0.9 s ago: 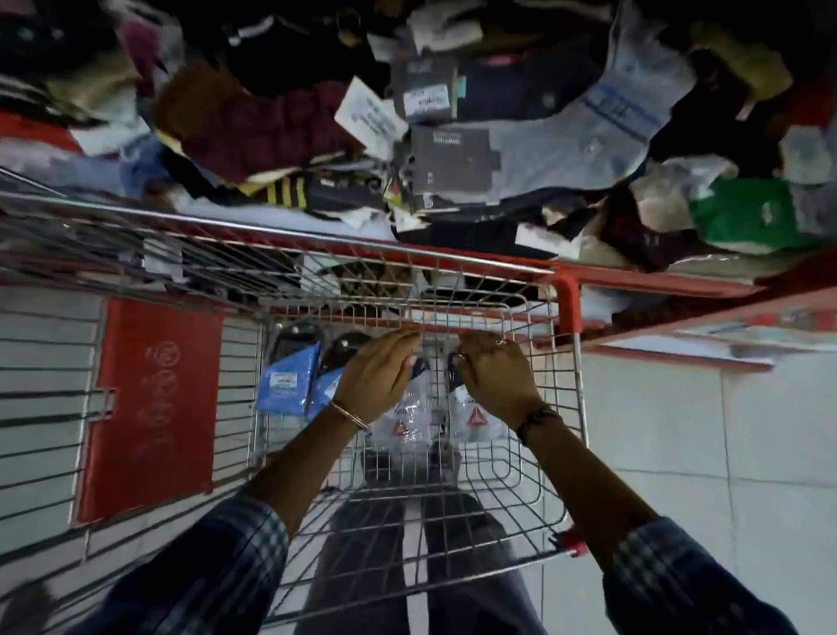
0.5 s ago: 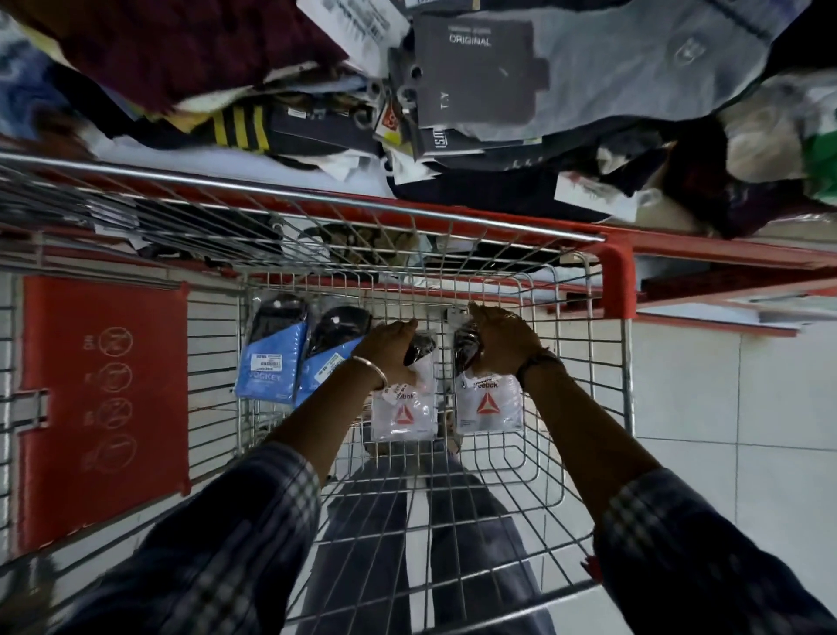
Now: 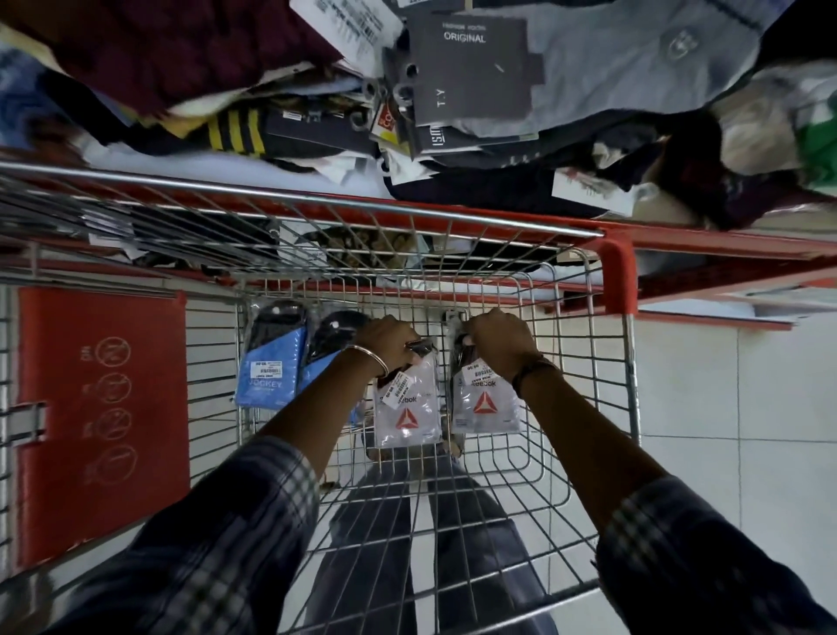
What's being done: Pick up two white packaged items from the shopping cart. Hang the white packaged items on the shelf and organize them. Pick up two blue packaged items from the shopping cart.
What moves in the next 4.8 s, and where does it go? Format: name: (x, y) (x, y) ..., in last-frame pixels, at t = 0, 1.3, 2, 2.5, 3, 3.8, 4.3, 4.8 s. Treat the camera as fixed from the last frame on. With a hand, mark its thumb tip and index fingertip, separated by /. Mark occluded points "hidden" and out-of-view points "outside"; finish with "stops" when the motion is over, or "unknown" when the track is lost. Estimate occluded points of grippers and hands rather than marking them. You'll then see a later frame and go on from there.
blue Jockey sock pack: (330, 351) (330, 351) (330, 351) (330, 351) (330, 351) (330, 351) (330, 351) (314, 370)

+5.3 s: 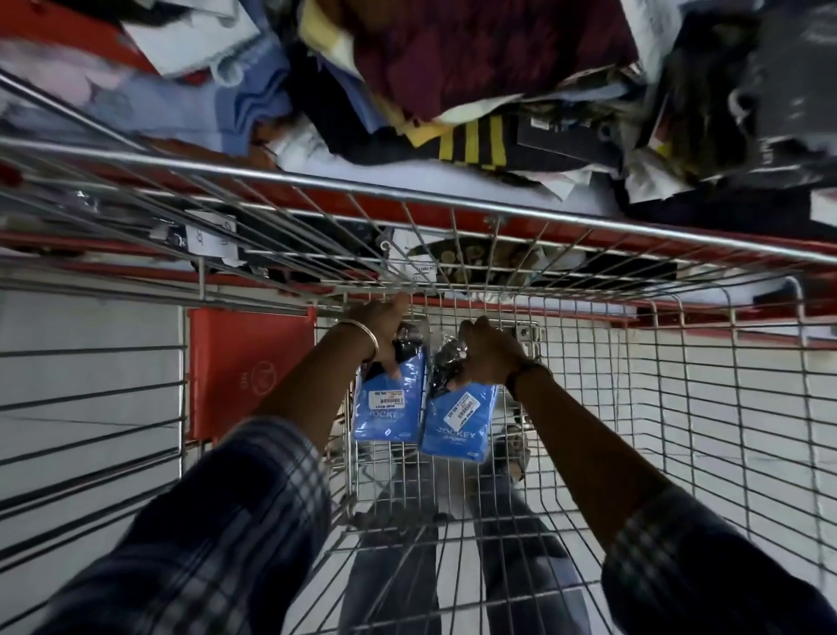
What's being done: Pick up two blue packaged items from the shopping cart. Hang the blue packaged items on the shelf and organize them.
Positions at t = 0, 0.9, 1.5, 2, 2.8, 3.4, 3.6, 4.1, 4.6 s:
blue Jockey sock pack: (391, 385) (457, 405) hidden hidden hidden hidden hidden hidden hidden
blue Jockey sock pack: (460, 401) (703, 421) hidden hidden hidden hidden hidden hidden hidden
left hand: (398, 381)/(406, 298) (478, 385)/(488, 268) unknown
right hand: (449, 391)/(460, 343) (689, 362)/(673, 291) unknown

